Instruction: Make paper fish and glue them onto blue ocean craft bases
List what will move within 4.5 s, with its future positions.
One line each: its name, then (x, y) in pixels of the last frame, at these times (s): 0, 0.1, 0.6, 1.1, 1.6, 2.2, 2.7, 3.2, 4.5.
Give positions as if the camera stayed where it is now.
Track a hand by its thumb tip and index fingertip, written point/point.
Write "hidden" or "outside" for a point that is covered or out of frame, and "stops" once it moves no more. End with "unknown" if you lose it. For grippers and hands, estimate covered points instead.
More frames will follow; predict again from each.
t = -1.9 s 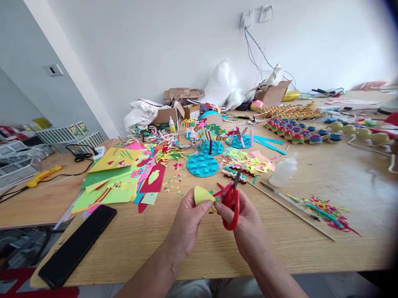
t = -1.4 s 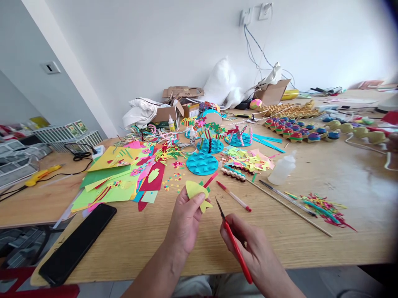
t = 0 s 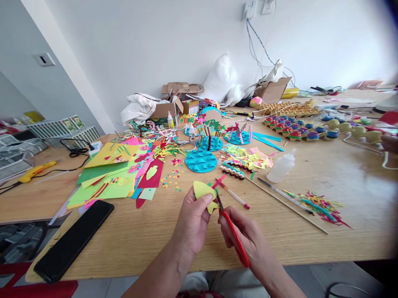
yellow paper fish: (205, 195) (205, 194) (206, 195) (207, 196) (207, 196) (206, 198) (203, 199) (206, 202) (206, 204)
red-handled scissors: (231, 228) (232, 228) (232, 228) (232, 229) (232, 228) (233, 232) (234, 236) (235, 239) (237, 241)
short red paper strip: (218, 182) (219, 182) (220, 182) (221, 182) (221, 183) (221, 187) (221, 193) (224, 196) (224, 199)
left hand: (214, 195)/(210, 189) (214, 195)/(211, 189) (215, 196)/(212, 192) (216, 196)/(212, 191) (216, 197)/(212, 192) (215, 200)/(212, 197) (213, 203)/(211, 199) (214, 207)/(213, 203) (215, 205)/(213, 204)
right hand: (219, 217)/(224, 232) (219, 217)/(224, 231) (219, 218)/(226, 232) (219, 217)/(226, 233) (219, 218)/(226, 233) (221, 219)/(230, 238) (221, 224)/(232, 244) (220, 228)/(231, 245) (222, 227)/(229, 245)

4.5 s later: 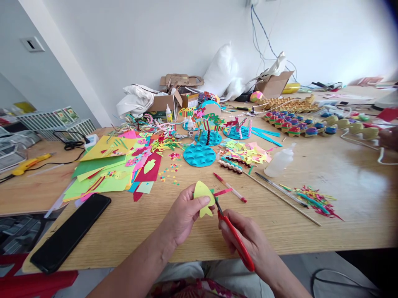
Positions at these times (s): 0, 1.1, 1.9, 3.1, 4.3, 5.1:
red-handled scissors: (233, 233) (231, 232) (230, 232) (226, 195) (227, 224) (228, 225)
short red paper strip: (223, 192) (215, 214) (215, 214) hidden hidden hidden
left hand: (213, 198)/(210, 197) (213, 200)/(211, 199) (215, 203)/(212, 202) (211, 204)/(207, 201) (208, 197)/(202, 193) (210, 198)/(204, 195)
right hand: (219, 219)/(225, 236) (219, 220)/(229, 239) (218, 222)/(227, 239) (209, 203)/(219, 196) (212, 216)/(219, 230) (213, 218)/(223, 232)

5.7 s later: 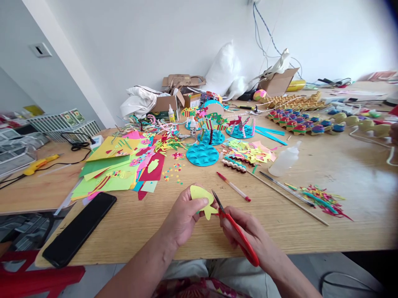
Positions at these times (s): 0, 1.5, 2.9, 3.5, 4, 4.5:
yellow paper fish: (203, 199) (204, 207) (206, 199) (207, 195) stops
red-handled scissors: (233, 226) (234, 231) (234, 201) (227, 190) (226, 189) (223, 190)
left hand: (210, 200)/(208, 198) (216, 211)/(210, 207) (218, 205)/(210, 200) (208, 204)/(204, 190) (206, 200)/(203, 197) (218, 204)/(211, 197)
right hand: (220, 217)/(231, 234) (221, 227)/(235, 240) (215, 206)/(224, 199) (214, 203)/(219, 191) (215, 201)/(217, 192) (213, 203)/(215, 191)

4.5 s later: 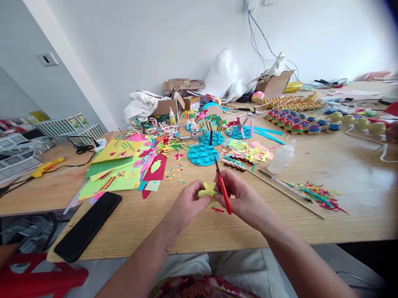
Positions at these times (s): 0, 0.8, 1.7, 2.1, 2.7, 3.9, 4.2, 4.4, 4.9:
yellow paper fish: (208, 191) (200, 189) (200, 189) (199, 185) (196, 182) (204, 185) (203, 185) (203, 186) (206, 190)
red-handled scissors: (223, 185) (226, 222) (227, 216) (225, 217) (222, 216) (226, 215) (225, 215) (224, 215) (228, 218)
left hand: (218, 198)/(212, 192) (204, 186)/(199, 180) (204, 184)/(201, 179) (202, 181)/(199, 176) (199, 179)/(196, 176) (209, 182)/(205, 179) (209, 182)/(205, 180) (209, 183)/(204, 180) (211, 186)/(209, 183)
right hand: (214, 198)/(216, 186) (216, 212)/(224, 228) (216, 207)/(223, 223) (213, 205)/(219, 222) (210, 204)/(216, 221) (214, 205)/(222, 222) (214, 206)/(222, 222) (214, 206)/(221, 222) (217, 205)/(222, 223)

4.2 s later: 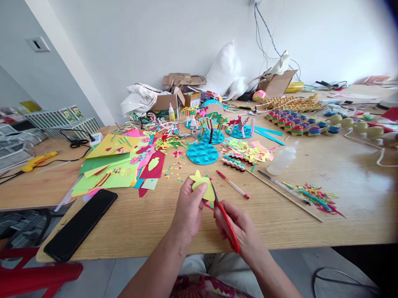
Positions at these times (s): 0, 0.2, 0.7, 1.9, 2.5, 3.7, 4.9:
yellow paper fish: (203, 186) (203, 187) (206, 192) (207, 192) (206, 196) (204, 201) (202, 201)
red-handled scissors: (225, 218) (224, 217) (228, 221) (229, 219) (233, 223) (236, 229) (236, 233)
left hand: (210, 183)/(205, 181) (209, 184)/(204, 181) (211, 188)/(209, 184) (213, 189)/(211, 187) (212, 194)/(210, 189) (214, 202)/(211, 197) (213, 203)/(212, 199)
right hand: (214, 207)/(221, 225) (213, 208)/(220, 224) (217, 208)/(222, 225) (217, 207)/(224, 226) (220, 212)/(228, 230) (221, 218)/(232, 236) (220, 224)/(231, 240)

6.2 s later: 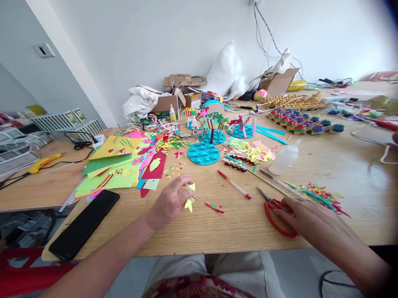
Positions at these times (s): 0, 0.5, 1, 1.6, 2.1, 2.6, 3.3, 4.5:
yellow paper fish: (190, 197) (191, 190) (190, 194) (198, 189) (196, 185) (190, 195) (199, 197) (198, 203)
left hand: (185, 194)/(195, 198) (186, 191)/(195, 192) (186, 192)/(195, 192) (189, 188)/(197, 177) (196, 189)/(194, 180) (185, 197)/(191, 185) (195, 198)/(200, 184) (192, 200)/(202, 193)

